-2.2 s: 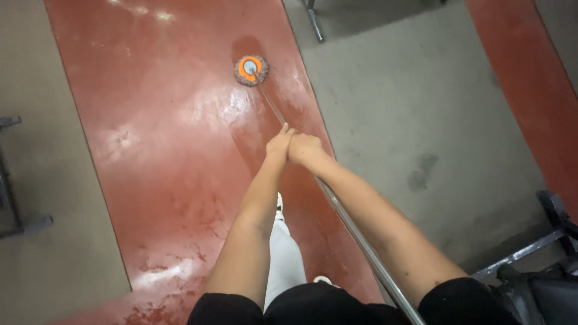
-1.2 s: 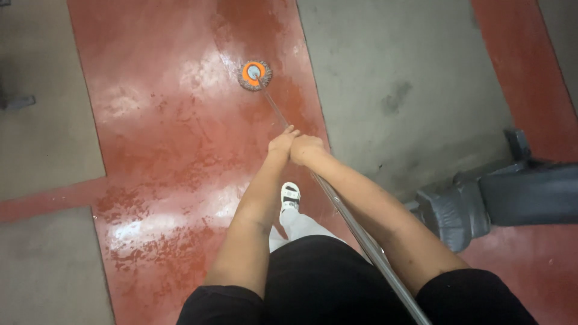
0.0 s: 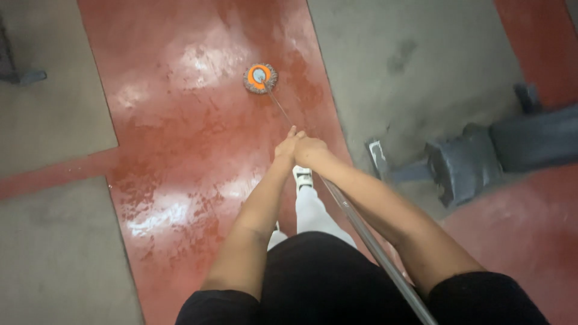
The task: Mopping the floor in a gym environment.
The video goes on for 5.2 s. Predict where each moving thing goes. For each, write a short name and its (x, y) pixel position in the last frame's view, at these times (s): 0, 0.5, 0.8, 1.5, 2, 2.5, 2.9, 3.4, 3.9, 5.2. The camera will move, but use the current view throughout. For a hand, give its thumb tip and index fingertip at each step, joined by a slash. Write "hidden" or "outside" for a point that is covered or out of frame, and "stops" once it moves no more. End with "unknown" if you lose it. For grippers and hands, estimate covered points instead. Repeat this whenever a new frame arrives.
mop with round orange head and metal handle: (260, 79) (245, 16) outside outside outside outside (214, 28) (243, 71) (266, 129) (295, 24)
left hand: (307, 144)/(305, 138) (298, 85)/(300, 80) (285, 53)/(283, 52) outside outside (244, 40)/(247, 36) (271, 96)/(269, 92) (291, 140)/(291, 129) (299, 198)/(301, 189) (323, 97)/(326, 95)
right hand: (302, 156)/(304, 148) (294, 89)/(294, 77) (280, 62)/(281, 60) outside outside (235, 36)/(238, 35) (266, 101)/(266, 101) (287, 148)/(288, 142) (292, 215)/(295, 209) (316, 100)/(318, 100)

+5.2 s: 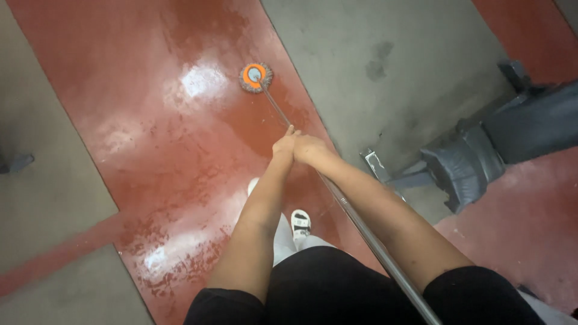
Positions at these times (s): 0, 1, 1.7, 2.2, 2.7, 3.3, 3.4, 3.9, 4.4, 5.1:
mop with round orange head and metal handle: (256, 78) outside outside (257, 36) (301, 124) (299, 73) (295, 57) outside (277, 26) (300, 156)
left hand: (302, 142)/(304, 137) (252, 1)/outside (255, 17)/(257, 16) (298, 111)/(300, 104) (340, 189)/(336, 180) (331, 145)/(330, 137) (328, 130)/(325, 124) (313, 75)/(307, 69) (313, 98)/(312, 93) (351, 212)/(344, 205)
right hand: (295, 149)/(296, 146) (245, 1)/(247, 4) (248, 17)/(253, 17) (297, 120)/(299, 117) (342, 209)/(342, 203) (336, 160)/(335, 156) (332, 143)/(330, 140) (308, 81)/(308, 82) (316, 107)/(317, 105) (353, 238)/(350, 219)

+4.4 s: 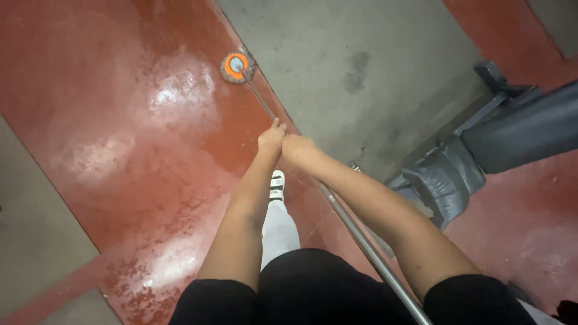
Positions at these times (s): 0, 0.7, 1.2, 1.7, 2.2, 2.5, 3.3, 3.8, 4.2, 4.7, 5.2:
mop with round orange head and metal handle: (238, 68) (273, 206) (243, 194) (165, 107) (143, 79) (158, 109) (252, 266) (263, 244) (253, 169) (246, 119) (274, 186)
left hand: (285, 135)/(284, 129) (332, 255)/(324, 246) (303, 237)/(299, 232) (234, 164)/(232, 159) (217, 141)/(216, 138) (227, 166)/(230, 161) (296, 319)/(298, 307) (301, 297)/(302, 284) (296, 228)/(295, 219) (291, 183)/(287, 177) (312, 240)/(313, 231)
right hand: (286, 152)/(287, 148) (335, 284)/(331, 263) (304, 268)/(300, 260) (225, 184)/(226, 175) (199, 153)/(205, 149) (213, 188)/(218, 182) outside outside/(297, 321) (289, 254)/(289, 247) (281, 204)/(285, 195) (315, 274)/(313, 264)

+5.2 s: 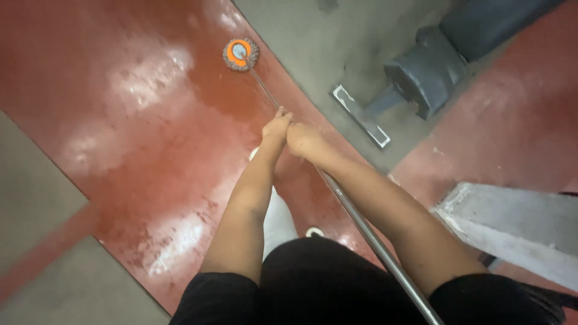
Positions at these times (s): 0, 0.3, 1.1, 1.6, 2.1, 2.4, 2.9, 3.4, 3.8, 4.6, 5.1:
mop with round orange head and metal handle: (240, 54) (277, 117) (292, 126) (248, 42) (237, 24) (249, 58) (291, 164) (285, 176) (224, 121) (159, 79) (199, 164)
left hand: (292, 125)/(292, 118) (325, 177)/(324, 170) (339, 186)/(334, 177) (300, 108)/(296, 103) (292, 93)/(288, 88) (306, 121)/(301, 115) (345, 204)/(338, 193) (342, 212)/(335, 203) (288, 162)/(285, 157) (232, 118)/(221, 115) (271, 198)/(263, 189)
right hand: (295, 141)/(293, 136) (332, 199)/(330, 193) (341, 205)/(338, 198) (301, 122)/(298, 120) (293, 106)/(292, 106) (309, 135)/(306, 133) (355, 227)/(349, 219) (348, 238)/(343, 226) (295, 186)/(292, 179) (240, 141)/(239, 137) (278, 229)/(276, 221)

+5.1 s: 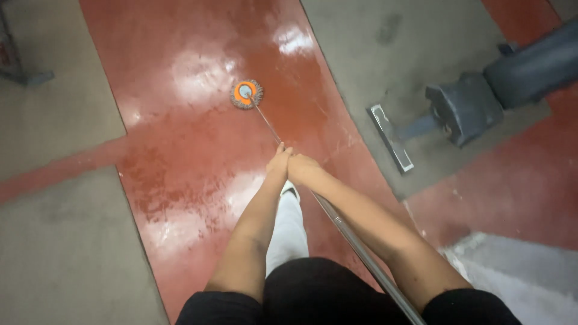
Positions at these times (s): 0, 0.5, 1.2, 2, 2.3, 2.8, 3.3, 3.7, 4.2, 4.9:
mop with round orange head and metal handle: (247, 94) (256, 154) (209, 50) outside outside (205, 68) (224, 146) (218, 111) (203, 27) outside
left hand: (296, 154)/(290, 147) (303, 213)/(296, 199) (258, 110)/(251, 102) (219, 47)/(219, 30) (225, 55)/(226, 48) (245, 138)/(249, 131) (266, 214)/(264, 208) (264, 189)/(263, 171) (247, 109)/(250, 98) (243, 39)/(245, 36)
right hand: (297, 176)/(295, 171) (301, 244)/(302, 234) (251, 118)/(252, 117) (205, 33)/(210, 33) (211, 48)/(217, 47) (239, 147)/(243, 144) (261, 250)/(262, 245) (246, 217)/(254, 205) (237, 112)/(240, 113) (236, 33)/(236, 36)

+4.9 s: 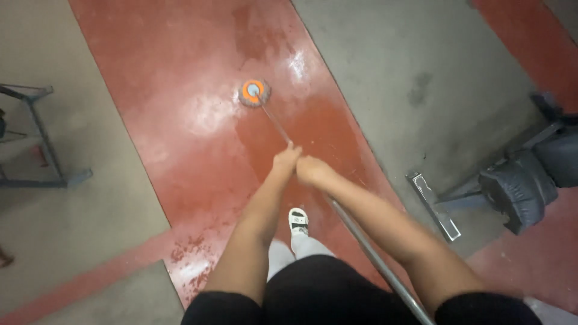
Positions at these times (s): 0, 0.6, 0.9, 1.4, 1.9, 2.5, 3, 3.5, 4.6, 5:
mop with round orange head and metal handle: (254, 93) (231, 5) outside outside (271, 53) (324, 133) (313, 116) (300, 21) (274, 93) (275, 98)
left hand: (298, 151)/(298, 146) (275, 83)/(275, 79) (259, 43)/(254, 42) (258, 44)/(256, 42) (302, 127)/(294, 117) (336, 218)/(335, 214) (334, 196)/(327, 197) (310, 106)/(312, 103) (272, 174)/(277, 158) (266, 187)/(266, 182)
right hand: (302, 168)/(300, 166) (271, 83)/(268, 85) (251, 49)/(254, 52) (250, 47)/(253, 51) (294, 149)/(297, 146) (334, 238)/(336, 229) (323, 218)/(324, 213) (301, 109)/(301, 108) (250, 192)/(255, 190) (243, 195)/(247, 194)

